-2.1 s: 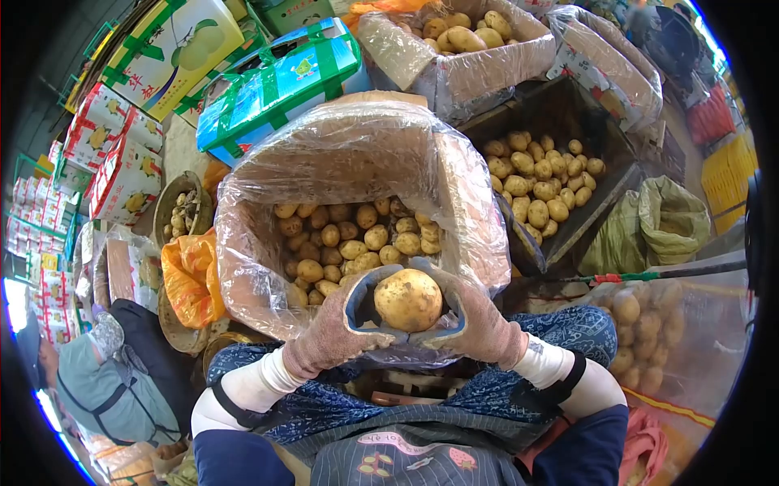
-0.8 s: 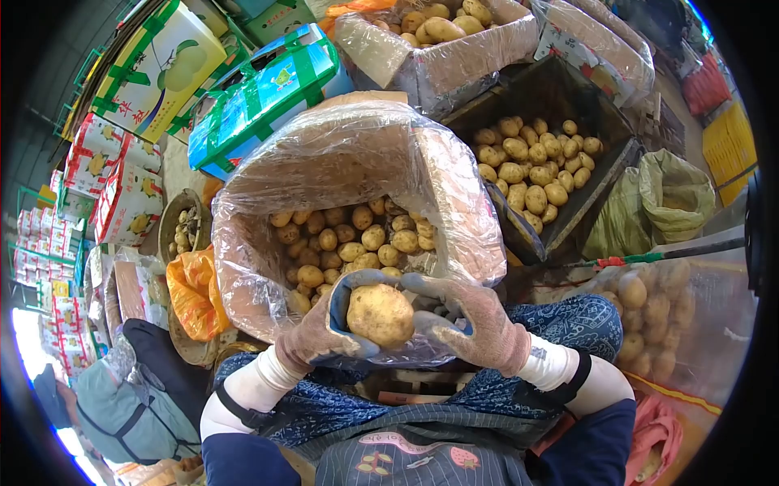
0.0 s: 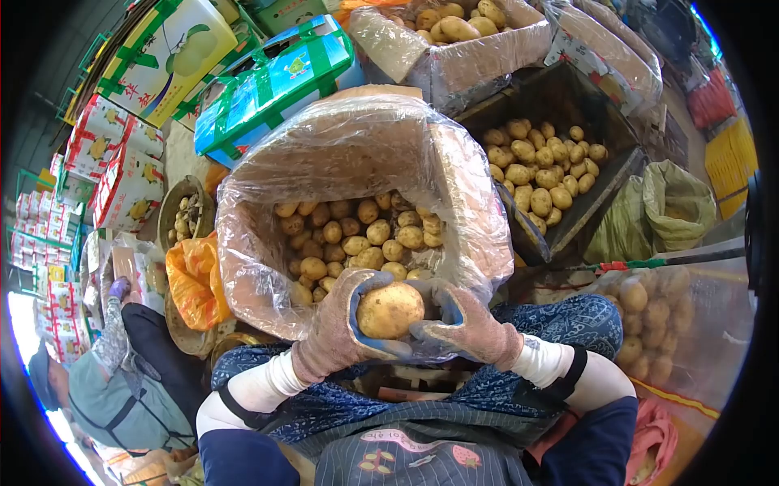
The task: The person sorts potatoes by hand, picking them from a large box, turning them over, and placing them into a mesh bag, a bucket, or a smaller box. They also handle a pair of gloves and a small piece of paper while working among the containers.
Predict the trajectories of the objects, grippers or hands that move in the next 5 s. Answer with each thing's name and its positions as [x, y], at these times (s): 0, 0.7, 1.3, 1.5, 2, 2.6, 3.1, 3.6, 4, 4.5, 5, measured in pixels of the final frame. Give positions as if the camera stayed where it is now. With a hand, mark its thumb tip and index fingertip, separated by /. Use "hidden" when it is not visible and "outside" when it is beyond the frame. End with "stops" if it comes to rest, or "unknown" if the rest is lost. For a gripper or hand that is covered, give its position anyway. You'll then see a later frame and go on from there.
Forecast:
round yellow potato: [389, 310] [184, 350] hidden hidden hidden hidden hidden hidden hidden hidden hidden
large oval potato: hidden hidden hidden hidden hidden [379, 290] [387, 307] [381, 303] [393, 311] [374, 308] [376, 301]
left hand: [410, 356]/[387, 279] [204, 365]/[180, 334] [356, 245]/[350, 226] [387, 242]/[382, 222] [380, 246]/[372, 216] [381, 328]/[382, 259] [389, 336]/[379, 268] [394, 349]/[368, 266] [399, 350]/[377, 276] [379, 359]/[371, 272] [388, 348]/[366, 264]
right hand: [412, 331]/[406, 290] [414, 381]/[414, 367] [436, 361]/[433, 334] [449, 353]/[439, 317] [452, 354]/[437, 319] [434, 323]/[435, 299] [427, 286]/[406, 285] [403, 342]/[396, 264] [402, 341]/[401, 270] [420, 346]/[409, 326] [429, 328]/[411, 308]

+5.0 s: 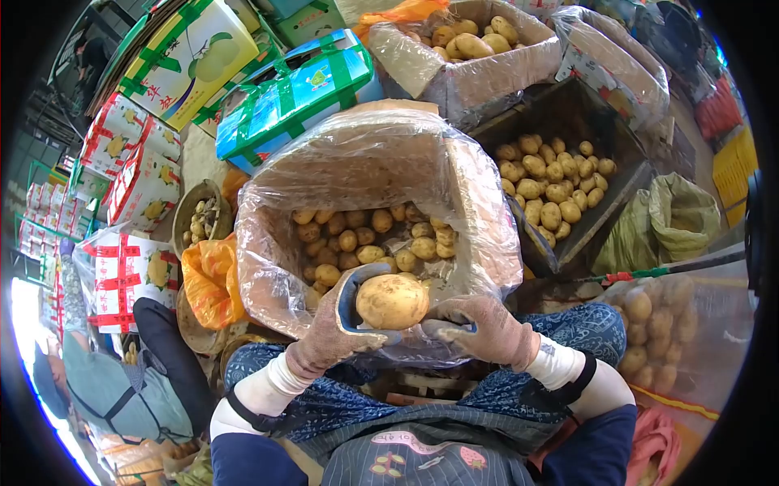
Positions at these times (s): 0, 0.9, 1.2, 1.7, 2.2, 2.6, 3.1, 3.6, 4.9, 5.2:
large oval potato: [392, 301] [397, 312] [393, 304] [400, 305] [425, 317] [552, 184] hidden hidden hidden hidden
oblong potato with dark marks: hidden hidden hidden hidden hidden hidden hidden [336, 253] [426, 305] [428, 305]
left hand: [401, 345]/[383, 266] [399, 346]/[398, 278] [398, 343]/[392, 273] [402, 341]/[394, 276] [409, 361]/[404, 286] [336, 269]/[331, 249] [322, 221]/[302, 199] [332, 261]/[345, 249] [420, 343]/[403, 278] [413, 338]/[401, 287]
right hand: [441, 329]/[424, 310] [441, 320]/[430, 280] [448, 312]/[439, 290] [445, 308]/[438, 288] [436, 324]/[427, 283] [575, 222]/[555, 215] [522, 244]/[506, 255] [475, 288]/[459, 284] [431, 338]/[435, 260] [432, 339]/[437, 266]

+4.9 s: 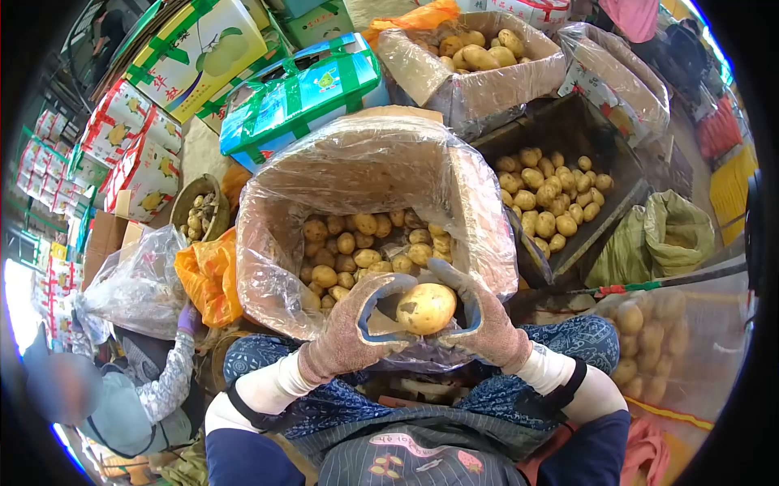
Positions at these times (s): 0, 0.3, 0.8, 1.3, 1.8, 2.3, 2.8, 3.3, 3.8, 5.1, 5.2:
oblong potato with dark marks: [426, 309] [429, 308] [437, 306] [437, 313] [426, 311] [427, 314] [443, 319] [323, 287] hidden hidden hidden
left hand: [420, 345]/[405, 281] [413, 341]/[403, 289] [410, 334]/[402, 283] [420, 344]/[410, 294] [394, 291]/[411, 290] [414, 327]/[417, 299] [415, 317]/[433, 312] [287, 297]/[320, 261] [189, 345]/[173, 329] [375, 225]/[388, 234] [361, 214]/[393, 238]
right hand: [430, 341]/[436, 265] [431, 341]/[439, 271] [434, 338]/[444, 277] [435, 340]/[439, 285] [428, 340]/[437, 280] [431, 340]/[441, 280] [440, 345]/[449, 285] [435, 338]/[440, 302] [446, 372]/[431, 323] [460, 345]/[461, 301] [459, 339]/[457, 298]

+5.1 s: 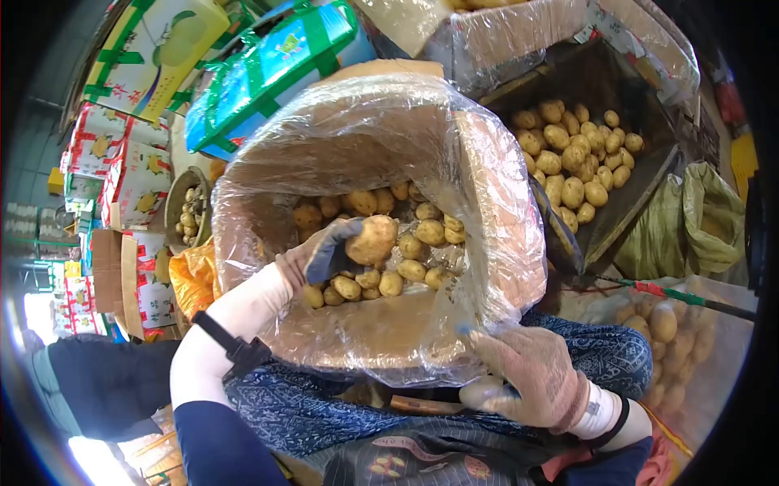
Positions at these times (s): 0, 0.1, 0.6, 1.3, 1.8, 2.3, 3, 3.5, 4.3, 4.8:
rough-skinned round potato: [371, 239] [358, 255] [351, 356] [354, 320] [313, 320] hidden hidden hidden hidden hidden
pair of oblong potatoes: hidden hidden hidden hidden hidden hidden hidden hidden [335, 302] [190, 370]
left hand: [363, 225]/[384, 228] [335, 227]/[385, 247] [297, 324]/[389, 332] [310, 298]/[383, 300] [252, 307]/[332, 297] [197, 385]/[186, 368] [376, 293]/[359, 273] [380, 286]/[354, 277] [304, 259]/[355, 284] [167, 361]/[191, 356]
right hand: [469, 397]/[473, 345] [468, 388]/[468, 342] [446, 356]/[438, 323] [433, 345]/[424, 318] [414, 336]/[403, 307] [485, 366]/[463, 330] [503, 374]/[497, 331] [512, 385]/[506, 353] [460, 374]/[453, 343] [454, 381]/[440, 349]

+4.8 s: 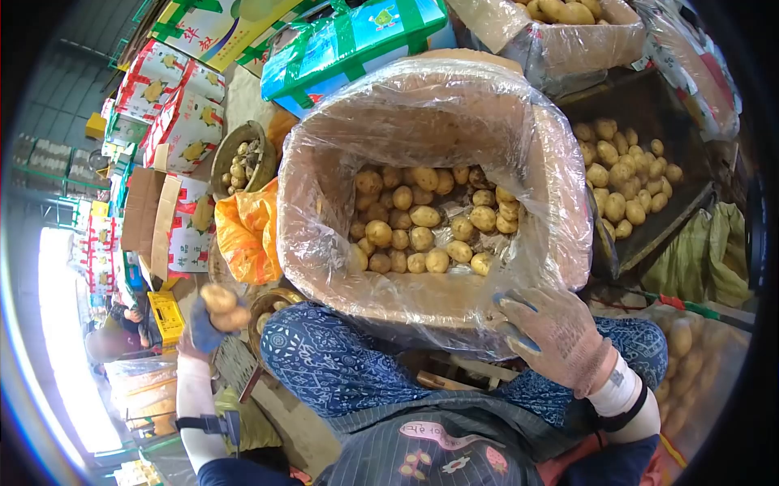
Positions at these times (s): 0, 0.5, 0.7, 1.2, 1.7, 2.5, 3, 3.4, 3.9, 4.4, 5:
plump yellow potato: hidden hidden hidden [417, 225] [430, 291] [473, 302] [469, 296] [472, 293] [461, 306] [481, 301] [594, 276]
left hand: [203, 294]/[229, 294] [364, 216]/[364, 194] [381, 240]/[384, 223] [418, 242]/[423, 221] [416, 315]/[447, 262] [467, 331]/[458, 236] [455, 344]/[462, 260] [453, 331]/[462, 260] [465, 346]/[470, 262] [480, 336]/[487, 264] [596, 309]/[594, 252]
right hand: [511, 339]/[506, 304] [524, 341]/[522, 303] [532, 341]/[532, 306] [537, 344]/[535, 307] [512, 327]/[516, 292] [505, 303]/[475, 285] [483, 316]/[507, 254] [505, 302]/[508, 268] [503, 318]/[513, 289] [530, 315]/[552, 291] [656, 287]/[661, 263]

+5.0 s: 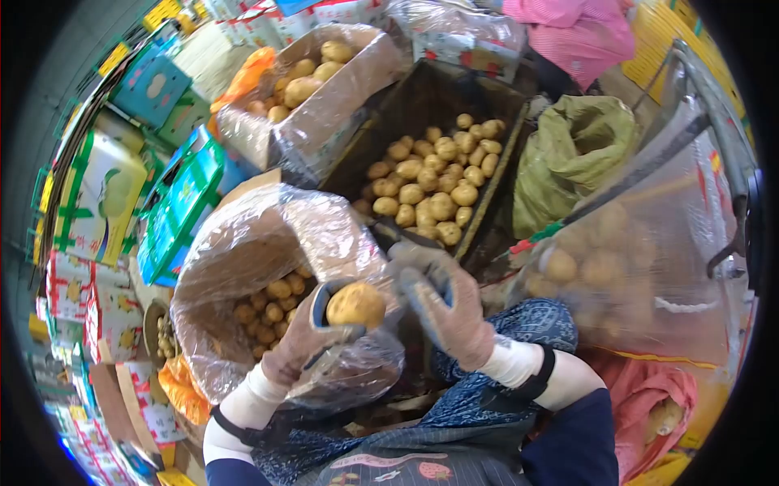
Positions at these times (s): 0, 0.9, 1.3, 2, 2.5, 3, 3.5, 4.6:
left hand: [365, 332]/[357, 287] [290, 302]/[303, 295] [211, 292]/[225, 293] [223, 304]/[231, 295] [206, 303]/[220, 303] [222, 312]/[234, 317] [205, 304]/[227, 317] [218, 312]/[230, 328]
right hand: [405, 283]/[399, 260] [299, 353]/[294, 299] [237, 383]/[229, 334] [219, 361]/[219, 305] [217, 380]/[206, 329] [213, 353]/[204, 320] [224, 350]/[218, 313] [253, 357]/[239, 332]

